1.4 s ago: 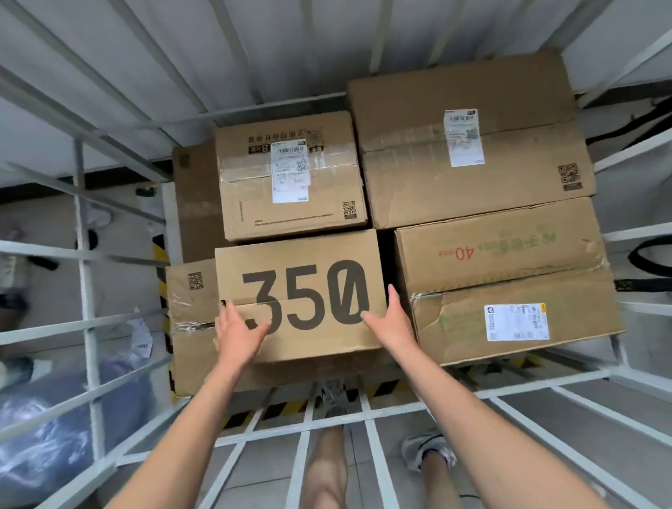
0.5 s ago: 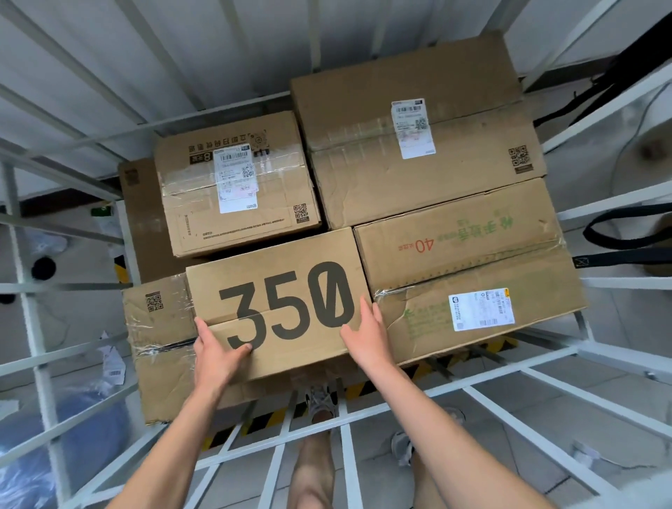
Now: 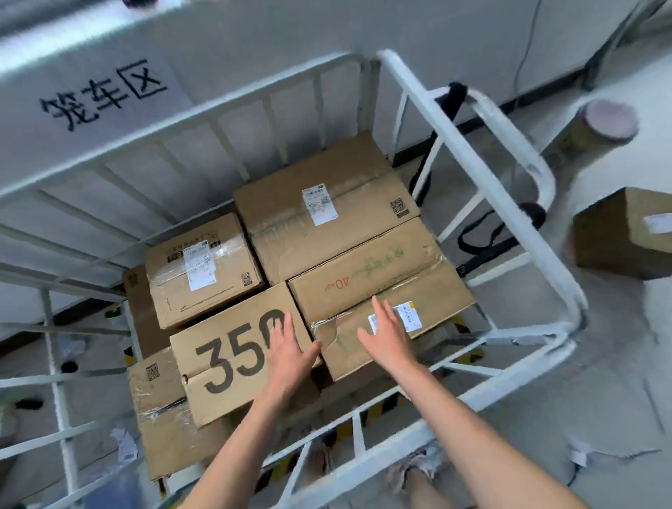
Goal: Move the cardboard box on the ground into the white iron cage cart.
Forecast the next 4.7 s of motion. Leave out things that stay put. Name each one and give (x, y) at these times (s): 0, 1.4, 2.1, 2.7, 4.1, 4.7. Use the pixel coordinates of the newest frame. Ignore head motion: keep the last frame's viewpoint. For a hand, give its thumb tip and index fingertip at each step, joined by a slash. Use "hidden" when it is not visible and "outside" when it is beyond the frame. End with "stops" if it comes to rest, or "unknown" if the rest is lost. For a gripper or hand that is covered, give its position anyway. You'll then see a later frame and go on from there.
cardboard box with round logo: (628, 231) (628, 231) (628, 231) (633, 239) outside outside
left hand: (318, 341)/(283, 311) outside outside outside/(635, 217) outside outside
right hand: (361, 327)/(376, 295) outside outside outside outside outside

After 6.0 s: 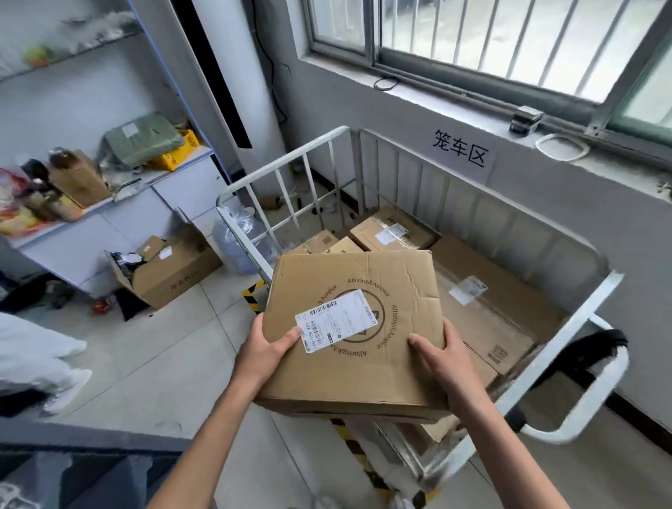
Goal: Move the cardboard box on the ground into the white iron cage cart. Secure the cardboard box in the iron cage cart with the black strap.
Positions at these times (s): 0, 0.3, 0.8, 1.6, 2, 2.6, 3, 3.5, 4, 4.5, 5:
cardboard box with round logo: (354, 325) (287, 271) (268, 214) (287, 177) (290, 212) (308, 230) (307, 226) (315, 227) stops
left hand: (302, 327)/(279, 314) (235, 267)/(224, 261) (227, 194)/(222, 190) (264, 153)/(267, 151) (276, 190)/(277, 183) (293, 208)/(293, 202) (290, 207)/(289, 197) (295, 204)/(308, 196) (294, 270)/(316, 257) (355, 402)/(387, 383) (505, 430)/(522, 411)
right hand: (412, 333)/(426, 316) (322, 273)/(336, 262) (292, 214)/(304, 206) (293, 179)/(312, 185) (297, 214)/(314, 224) (313, 235)/(327, 240) (310, 228)/(328, 233) (303, 215)/(327, 219) (297, 288)/(327, 299) (363, 393)/(402, 410) (495, 444)/(539, 456)

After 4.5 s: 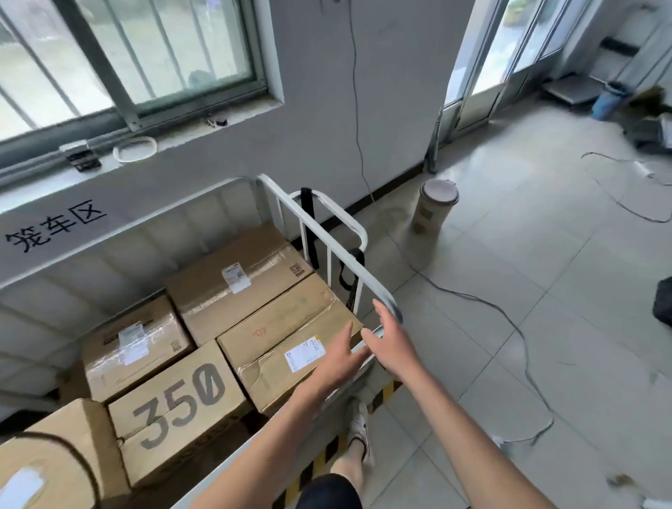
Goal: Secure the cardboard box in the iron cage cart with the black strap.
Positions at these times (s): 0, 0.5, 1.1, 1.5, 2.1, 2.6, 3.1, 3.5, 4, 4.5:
black strap with hooks: (352, 271) (352, 271) (352, 285) (351, 284) (352, 278) (350, 271) (355, 254) (359, 256) (377, 255) (416, 278)
left hand: (371, 342)/(348, 319) (370, 251)/(356, 242) (360, 258)/(347, 242) (358, 252)/(358, 253) (362, 254)/(364, 255) (370, 244)/(376, 252) (402, 207)/(397, 212) (418, 202)/(415, 201) (447, 203)/(447, 204) (513, 283)/(519, 284)
right hand: (365, 331)/(374, 301) (384, 253)/(385, 235) (375, 227)/(365, 218) (375, 222)/(360, 215) (407, 232)/(389, 223) (411, 230)/(391, 221) (416, 224)/(390, 219) (410, 216)/(400, 225) (400, 170)/(402, 175) (405, 143)/(397, 145)

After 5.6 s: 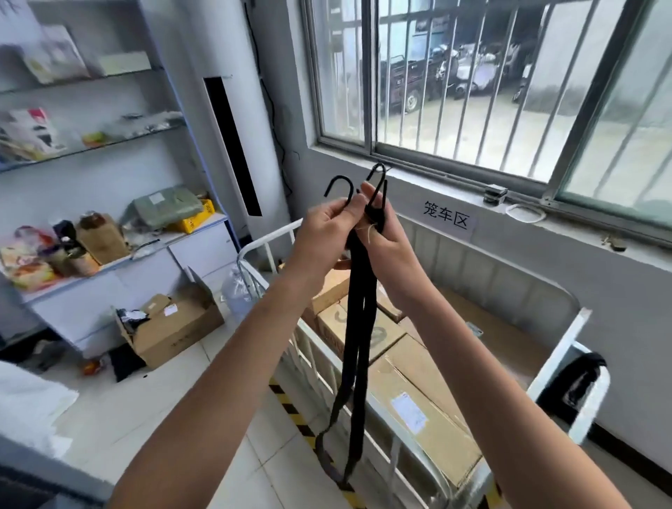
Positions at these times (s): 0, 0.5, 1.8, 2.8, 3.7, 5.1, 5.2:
black strap with hooks: (359, 336) (343, 279) (394, 350) (420, 375) (422, 361) (303, 252) (298, 251)
left hand: (363, 194)/(376, 212) (358, 113)/(363, 125) (459, 342)/(460, 344) (466, 371)/(465, 369) (441, 343)/(441, 343) (281, 237)/(282, 237) (277, 237)/(278, 238)
right hand: (357, 221)/(356, 186) (392, 140)/(382, 138) (470, 385)/(472, 383) (504, 408)/(503, 404) (467, 378)/(462, 370) (283, 246)/(283, 241) (277, 242)/(275, 240)

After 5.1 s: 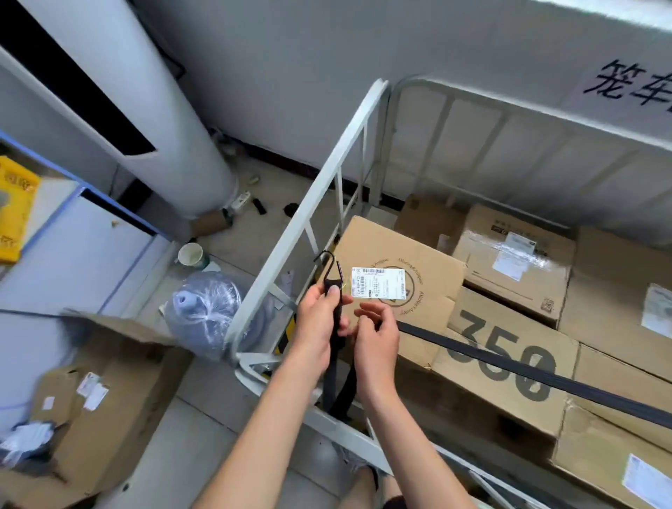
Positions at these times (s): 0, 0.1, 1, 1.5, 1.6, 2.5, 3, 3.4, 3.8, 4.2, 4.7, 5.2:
black strap with hooks: (462, 348) (441, 345) (421, 304) (395, 302) (390, 305) (365, 288) (370, 281) (364, 279) (361, 274) (372, 282) stops
left hand: (336, 290)/(343, 292) (322, 290)/(328, 295) (323, 297)/(320, 281) (321, 306)/(315, 288) (312, 309)/(312, 292) (243, 252)/(250, 258) (256, 237)/(252, 240) (224, 218)/(227, 221) (216, 236)/(244, 234) (233, 252)/(243, 263) (239, 258)/(249, 257) (251, 251)/(260, 246)
right hand: (364, 321)/(357, 307) (338, 312)/(329, 308) (329, 287)/(323, 281) (315, 296)/(315, 291) (315, 296)/(314, 290) (286, 275)/(291, 275) (287, 268)/(293, 268) (303, 271)/(309, 269) (306, 268)/(309, 266) (317, 266)/(315, 267) (303, 265)/(301, 265) (298, 262)/(298, 260)

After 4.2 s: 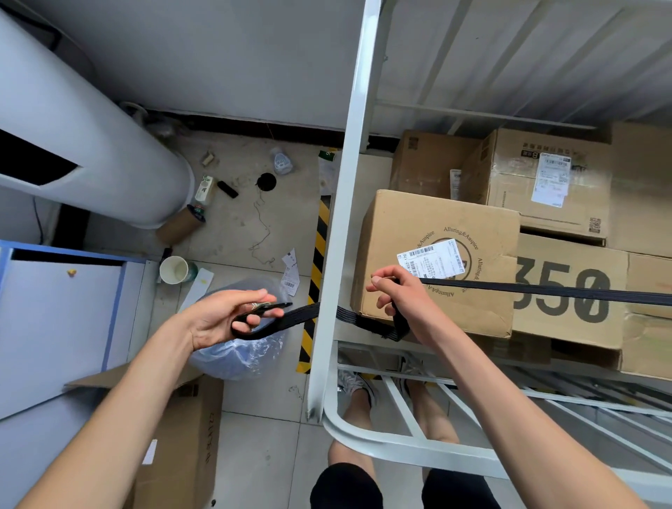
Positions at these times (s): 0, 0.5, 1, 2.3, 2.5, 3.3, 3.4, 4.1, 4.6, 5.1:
black strap with hooks: (452, 283) (451, 287) (453, 283) (507, 302) (582, 310) (549, 311) (544, 309) (479, 320) (486, 328) (500, 300)
left hand: (270, 298)/(279, 299) (280, 302)/(285, 292) (290, 288)/(296, 276) (404, 285)/(395, 271) (586, 304)/(564, 288) (435, 327)/(416, 319) (424, 337)/(413, 334) (278, 288)/(296, 298) (390, 301)/(390, 291) (400, 341)/(406, 332)
right hand: (374, 279)/(372, 281) (358, 284)/(354, 284) (352, 282)/(349, 279) (413, 292)/(409, 294) (425, 324)/(433, 318) (451, 293)/(436, 297) (450, 290)/(436, 301) (407, 341)/(375, 314) (407, 356)/(373, 343) (404, 292)/(400, 305)

